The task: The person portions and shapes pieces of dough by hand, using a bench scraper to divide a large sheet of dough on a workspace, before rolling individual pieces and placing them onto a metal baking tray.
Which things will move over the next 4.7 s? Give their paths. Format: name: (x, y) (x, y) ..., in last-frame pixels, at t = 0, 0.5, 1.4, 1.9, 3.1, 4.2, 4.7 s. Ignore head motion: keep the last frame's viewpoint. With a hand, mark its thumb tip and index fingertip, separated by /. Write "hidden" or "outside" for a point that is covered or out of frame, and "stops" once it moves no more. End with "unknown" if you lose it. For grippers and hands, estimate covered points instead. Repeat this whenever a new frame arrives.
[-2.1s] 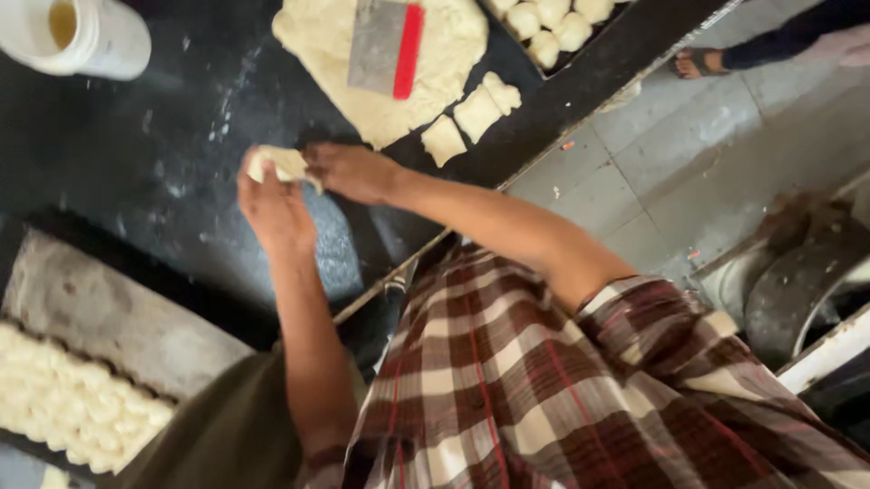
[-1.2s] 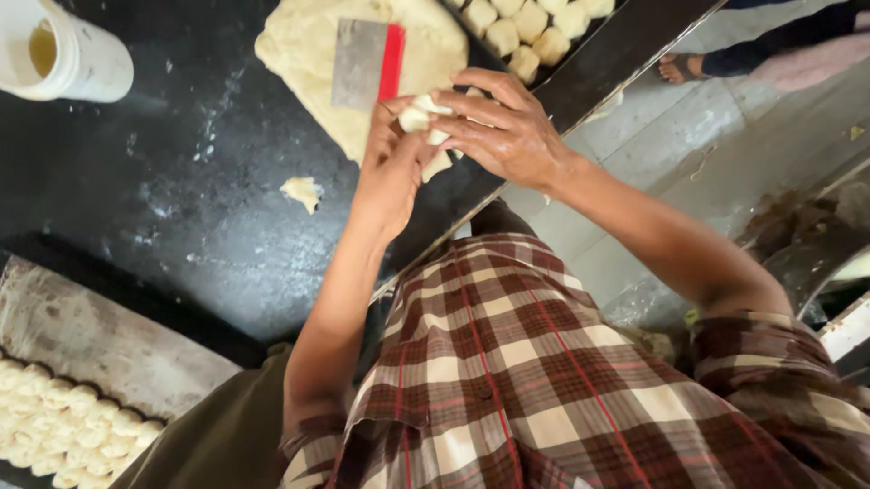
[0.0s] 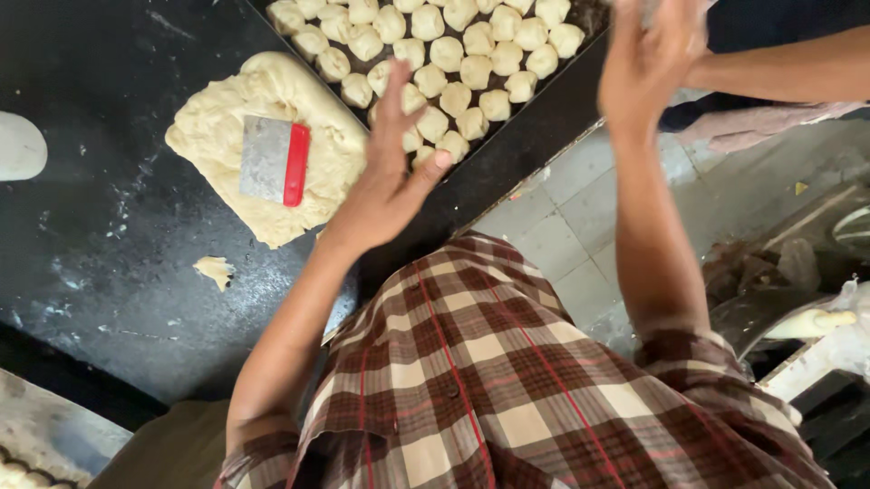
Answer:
dough piece: (372, 200) (338, 218) (159, 215) (314, 184) (370, 138) outside hidden
dough piece: (310, 192) (310, 192) (310, 192) (310, 192) (310, 192) (371, 195) (338, 189)
left hand: (435, 156)/(384, 80) (324, 236)/(315, 221) (123, 230)/(124, 214) (281, 204)/(270, 162) (349, 167)/(341, 143) (386, 167)/(377, 147) (352, 212)/(335, 187)
right hand: (607, 25)/(610, 16) (448, 94)/(439, 76) (206, 250)/(191, 230) (279, 192)/(272, 155) (372, 164)/(359, 150) outside (367, 191)/(355, 156)

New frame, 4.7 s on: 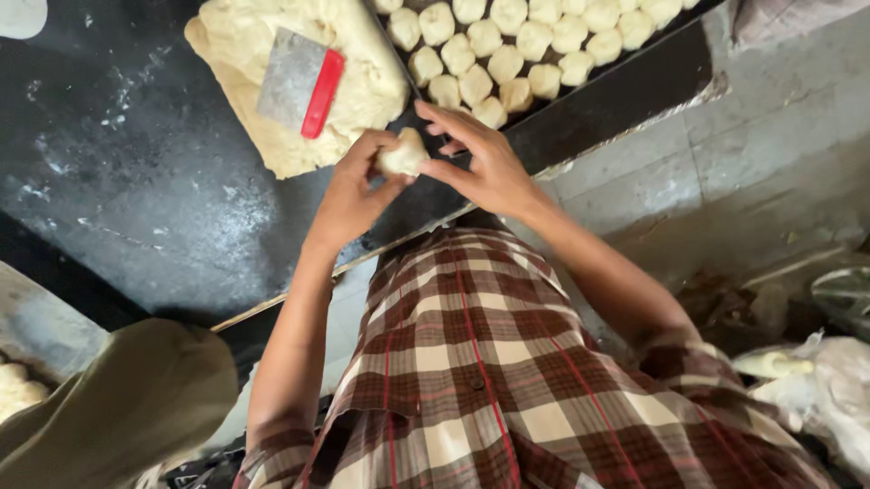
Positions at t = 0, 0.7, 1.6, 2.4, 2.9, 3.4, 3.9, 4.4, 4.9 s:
dough piece: (402, 153) (345, 145) (404, 123) (646, 7) hidden hidden hidden hidden hidden
small dough piece: (421, 154) (421, 154) (421, 154) (421, 154) (350, 154) (177, 165) (193, 171) (179, 168) (237, 180)
left hand: (403, 182)/(391, 152) (317, 179)/(313, 147) (385, 131)/(400, 91) (389, 112)/(342, 51) (297, 173)/(270, 136) (212, 161)/(205, 141) (243, 170)/(240, 138) (251, 163)/(257, 134) (255, 132)/(241, 112)
right hand: (432, 161)/(425, 121) (316, 160)/(304, 133) (403, 128)/(398, 100) outside (378, 171)/(353, 151) (317, 158)/(301, 144) (251, 169)/(248, 120) (255, 163)/(230, 147) (295, 203)/(294, 163)

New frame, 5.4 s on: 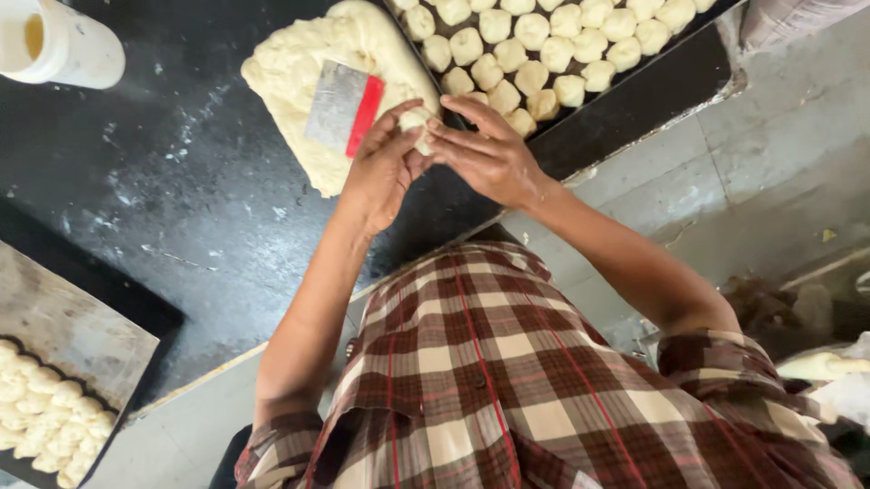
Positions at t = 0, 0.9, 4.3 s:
small dough piece: (417, 128) (699, 13) hidden
left hand: (415, 138)/(417, 106) (438, 127)/(420, 79) (214, 199)/(189, 181)
right hand: (440, 161)/(432, 148) outside unknown

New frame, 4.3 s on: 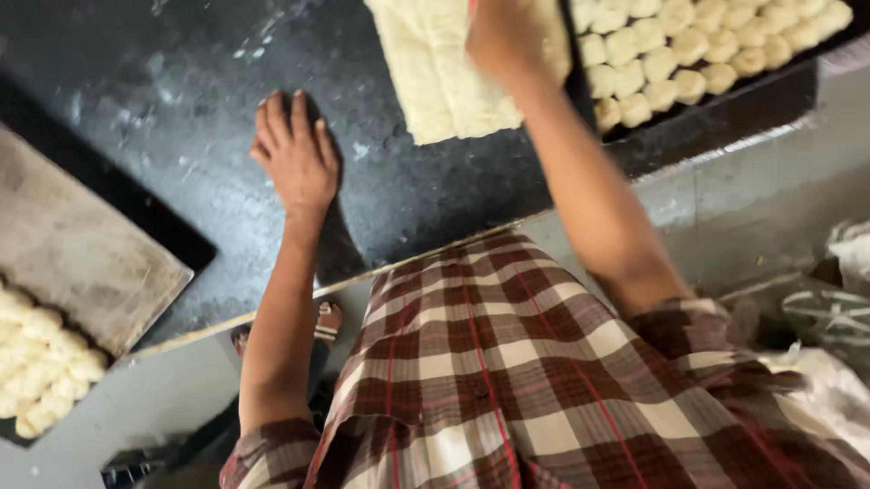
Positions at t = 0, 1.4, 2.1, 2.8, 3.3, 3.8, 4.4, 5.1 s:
bench scraper with red handle: hidden hidden hidden hidden (543, 170) (524, 164) (614, 169) (630, 133)
long dough strip: hidden (451, 166) (534, 192) (545, 194) (574, 182) (558, 183) hidden hidden
dough piece: hidden hidden hidden hidden hidden (434, 190) (457, 156) (544, 170)
left hand: (318, 120)/(293, 89) (389, 201)/(388, 164) (469, 222)/(472, 175) (453, 224)/(453, 191) (450, 211)/(451, 181) (437, 220)/(440, 192) (442, 163)/(449, 140) (533, 183)/(537, 148)

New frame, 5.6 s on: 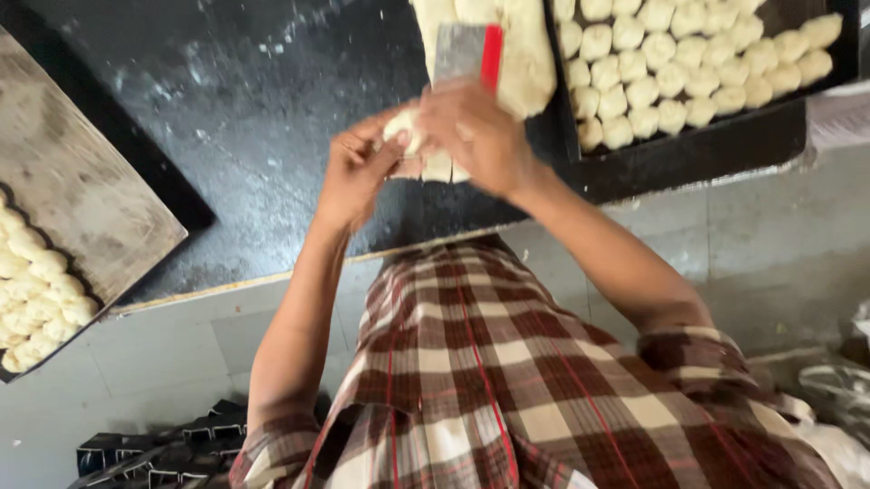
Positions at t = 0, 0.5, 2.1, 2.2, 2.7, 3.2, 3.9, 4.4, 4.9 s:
dough piece: (405, 130) (355, 86) hidden hidden hidden hidden hidden hidden hidden
dough piece: (406, 168) (406, 168) (361, 194) (335, 179) (326, 168) (316, 172) (384, 160) hidden hidden
dough piece: (436, 166) (436, 166) (436, 166) (436, 166) (436, 166) (436, 166) (436, 166) (436, 166) (306, 173)
left hand: (405, 150)/(415, 114) (369, 123)/(357, 99) (350, 203)/(350, 177) (340, 203)/(335, 177) (324, 177)/(326, 144) (300, 175)/(314, 154) (362, 165)/(387, 128) (437, 173)/(408, 69) (305, 195)/(306, 178)
right hand: (423, 141)/(424, 116) (407, 183)/(408, 156) unknown

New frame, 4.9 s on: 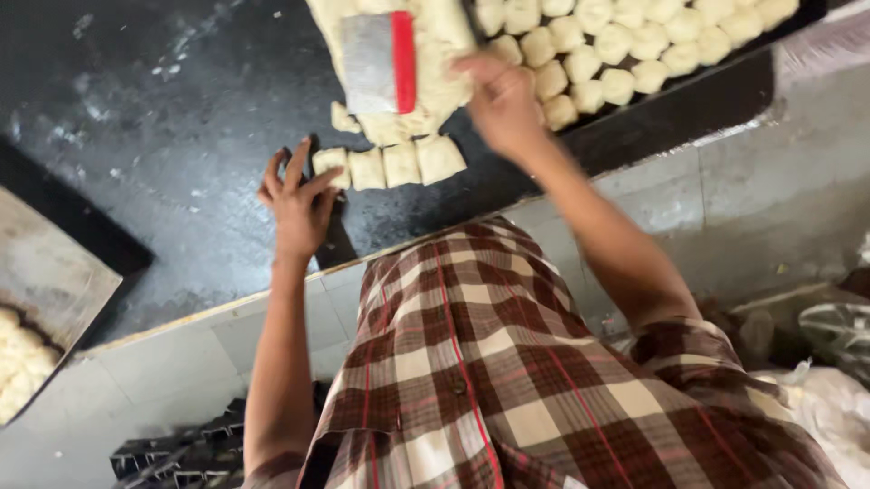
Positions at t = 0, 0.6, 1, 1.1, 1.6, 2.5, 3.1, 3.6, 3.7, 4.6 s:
dough piece: (330, 167) (328, 162) (332, 158) (327, 144) (352, 135) hidden hidden hidden hidden hidden
dough piece: (366, 168) (366, 168) (366, 168) (366, 168) (366, 183) (366, 208) (313, 175) (264, 183) (271, 198) hidden
left hand: (334, 190)/(333, 172) (308, 172)/(311, 145) (300, 173)/(315, 143) (314, 179)/(307, 144) (334, 155)/(352, 124) (381, 188)/(380, 164) (315, 182)/(328, 173) (282, 199)/(281, 169) (291, 204)/(276, 171) (338, 171)/(324, 108)
right hand: (480, 83)/(469, 72) (303, 159)/(288, 142) (316, 160)/(309, 141) (321, 157)/(317, 135) (348, 167)/(344, 149) unknown

